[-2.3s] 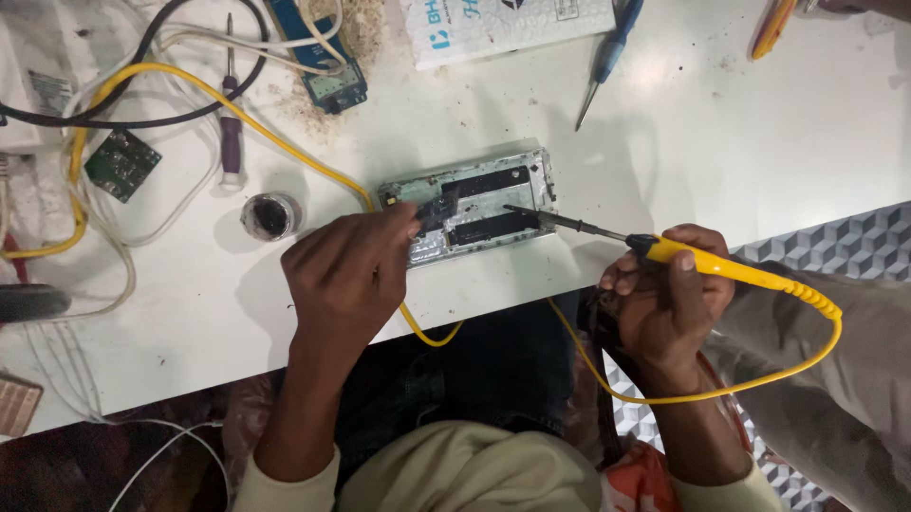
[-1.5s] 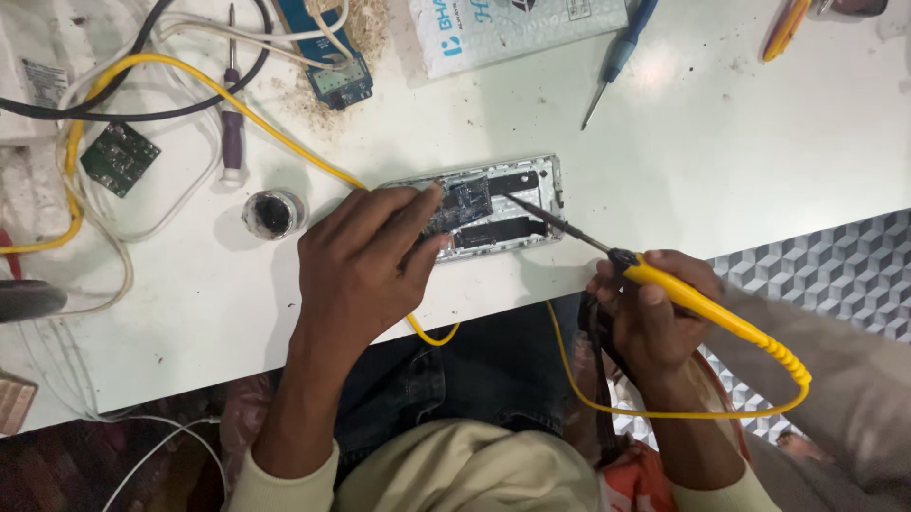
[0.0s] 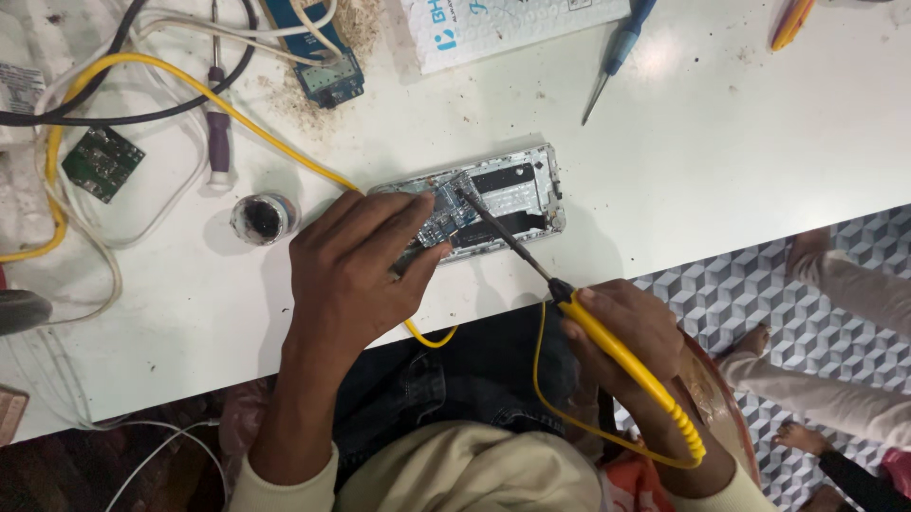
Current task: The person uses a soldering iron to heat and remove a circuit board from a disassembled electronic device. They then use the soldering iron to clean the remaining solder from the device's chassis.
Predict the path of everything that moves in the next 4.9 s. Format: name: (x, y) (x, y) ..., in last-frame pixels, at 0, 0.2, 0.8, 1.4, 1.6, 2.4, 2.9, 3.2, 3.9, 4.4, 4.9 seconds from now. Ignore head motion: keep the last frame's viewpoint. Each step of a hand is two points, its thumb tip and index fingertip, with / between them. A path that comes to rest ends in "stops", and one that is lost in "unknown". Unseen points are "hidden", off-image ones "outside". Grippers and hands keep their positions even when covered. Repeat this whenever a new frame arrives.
yellow soldering iron: (587, 319) (590, 315) (608, 303) (627, 267) (622, 272) (637, 261) (632, 286) (609, 315) (620, 290) (633, 281) (638, 281)
small blue phone circuit board: (436, 216) (437, 217) (435, 219) (441, 213) (439, 213) (441, 202) (436, 197) (431, 191) (431, 194) (437, 194) (443, 196)
left hand: (442, 247)/(428, 196) (442, 248)/(427, 197) (436, 249)/(429, 197) (440, 238)/(431, 179) (438, 239)/(428, 183) (453, 241)/(421, 177) (438, 228)/(422, 175) (431, 217)/(415, 172) (426, 218)/(422, 169) (431, 219)/(424, 170) (436, 223)/(430, 172)
right hand: (565, 318)/(583, 292) (567, 310)/(587, 284) (588, 299)/(603, 277) (626, 265)/(608, 254) (620, 267)/(603, 254) (643, 259)/(626, 242) (632, 284)/(627, 255) (583, 323)/(607, 295) (615, 285)/(604, 274) (636, 280)/(619, 272) (644, 284)/(622, 272)

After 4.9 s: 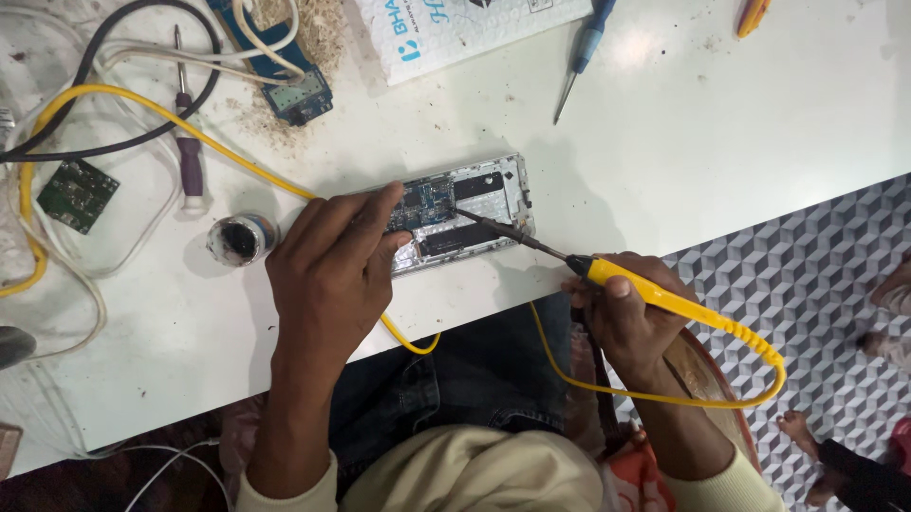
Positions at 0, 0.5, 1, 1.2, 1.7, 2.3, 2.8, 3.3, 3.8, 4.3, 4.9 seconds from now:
yellow soldering iron: (615, 276) (616, 279) (618, 274) (622, 275) (637, 272) (648, 261) (650, 253) (638, 246) stops
small blue phone circuit board: (413, 206) (413, 206) (422, 214) (421, 215) (423, 212) (421, 215) (424, 217) stops
left hand: (409, 233)/(396, 184) (410, 231)/(396, 187) (397, 236)/(407, 194) (402, 236)/(407, 193) (409, 235)/(405, 192) (404, 236)/(406, 194) (406, 234)/(411, 197) stops
right hand: (620, 279)/(600, 267) (613, 279)/(602, 272) (612, 269)/(595, 271) (621, 268)/(601, 272) (647, 263)/(623, 275) (627, 252)/(617, 260) (640, 234)/(634, 263) (630, 223)/(633, 245) (626, 224)/(640, 262) (621, 221)/(634, 239) (623, 218)/(641, 250)

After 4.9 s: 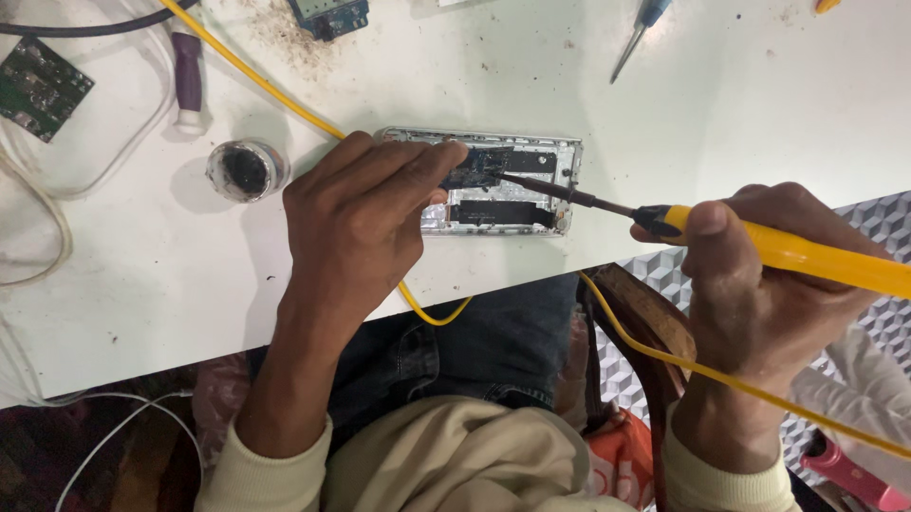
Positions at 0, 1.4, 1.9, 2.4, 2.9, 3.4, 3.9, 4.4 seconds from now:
yellow soldering iron: (706, 229) (694, 220) (694, 213) (692, 191) (688, 190) (683, 188) (678, 183) (675, 181)
right hand: (707, 193)/(704, 232) (692, 185)/(693, 226) (707, 174)/(698, 223) (705, 147)/(704, 201) (696, 139)/(777, 150) (683, 158)/(773, 156) (684, 136)/(776, 145) (673, 137)/(756, 150)

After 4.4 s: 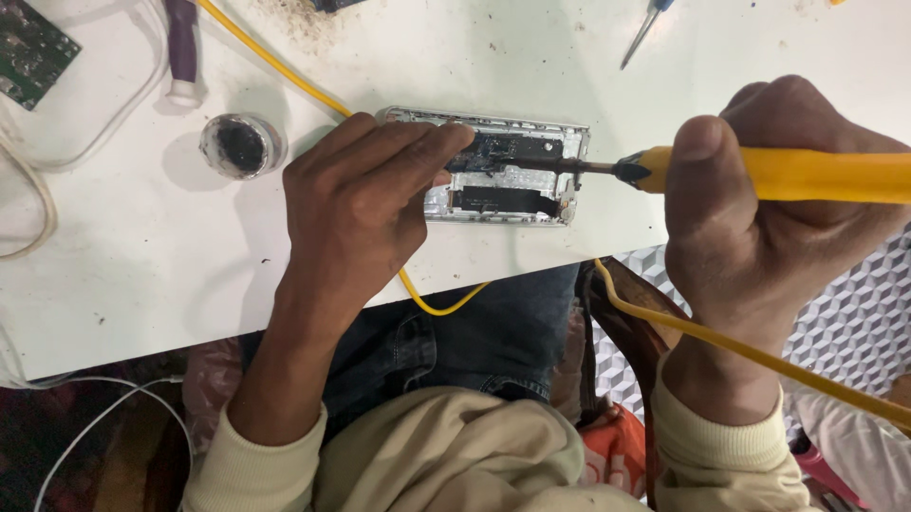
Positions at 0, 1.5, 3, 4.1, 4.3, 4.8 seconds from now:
yellow soldering iron: (695, 172) (678, 202) (608, 326) (590, 334) (593, 332) (645, 324)
left hand: (437, 163)/(462, 124) (425, 165)/(458, 117) (470, 187)/(453, 119) stops
right hand: (696, 127)/(781, 143) (685, 159)/(686, 191) (608, 306)/(614, 315) (595, 315)/(604, 333) (600, 314)/(610, 332) (661, 325)/(640, 318)

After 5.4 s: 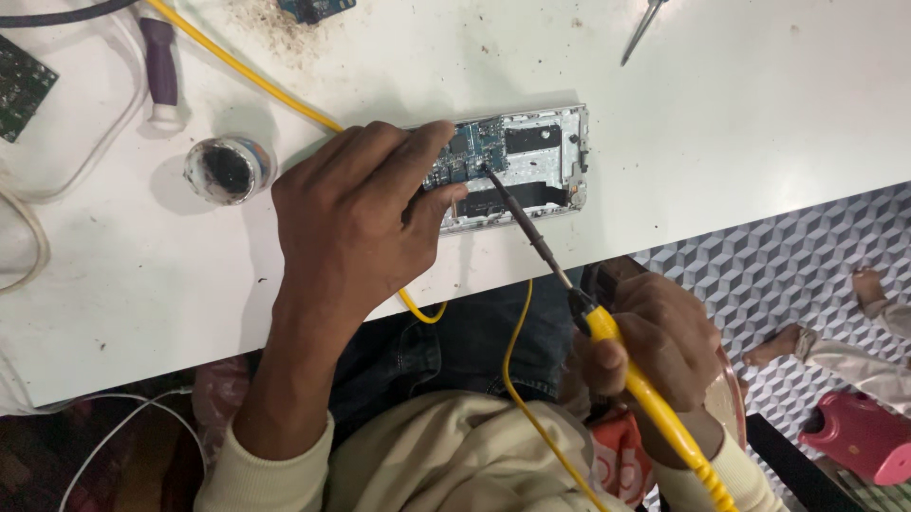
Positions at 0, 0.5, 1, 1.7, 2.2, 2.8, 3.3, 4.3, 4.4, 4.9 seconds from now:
yellow soldering iron: (609, 336) (589, 334) (584, 334) (622, 321) (613, 344) (595, 348) (581, 347) (603, 336) (601, 329) (608, 324)
left hand: (462, 190)/(442, 132) (459, 191)/(439, 133) (457, 190)/(438, 128) (460, 201)/(450, 145) (463, 199)/(451, 146) (457, 203)/(450, 146) (454, 202)/(452, 141) (445, 198)/(443, 135) (443, 192)/(444, 130) (441, 179)/(458, 118)
right hand: (614, 331)/(612, 327) (592, 329)/(603, 329) (579, 321)/(594, 331) (617, 307)/(620, 311) (614, 338)/(620, 334) (598, 329)/(612, 342) (579, 326)/(596, 335) (588, 321)/(595, 302) (588, 316)/(596, 301) (597, 306)/(600, 291)

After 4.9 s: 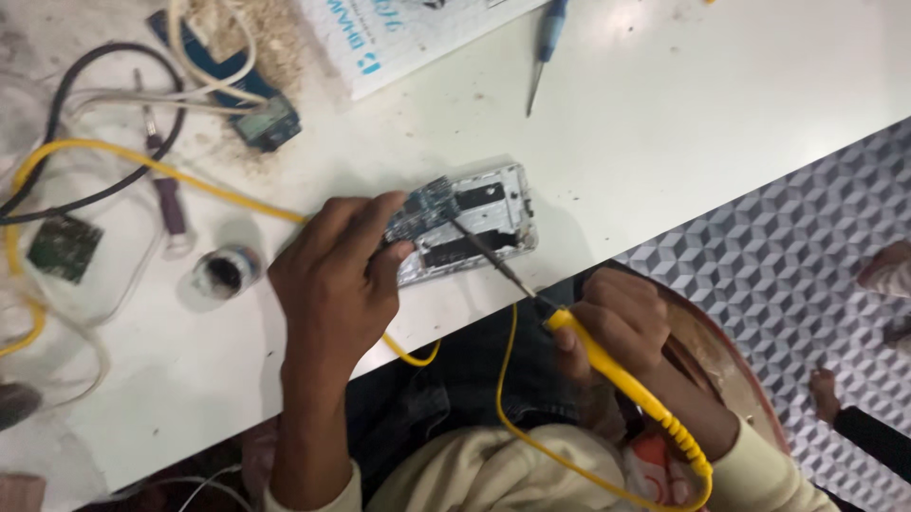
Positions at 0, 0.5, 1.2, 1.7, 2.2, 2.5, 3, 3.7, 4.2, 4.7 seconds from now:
yellow soldering iron: (578, 336) (569, 333) (581, 329) (580, 325) (574, 339) (574, 337) (569, 339) (565, 336) (571, 351) (563, 352)
right hand: (560, 321)/(569, 306) (550, 316)/(570, 311) (557, 306)/(583, 317) (556, 308)/(577, 312) (550, 315)/(582, 325) (547, 311)/(573, 313) (542, 313)/(564, 314) (540, 314)/(561, 312) (551, 327)/(568, 325) (543, 325)/(562, 329)

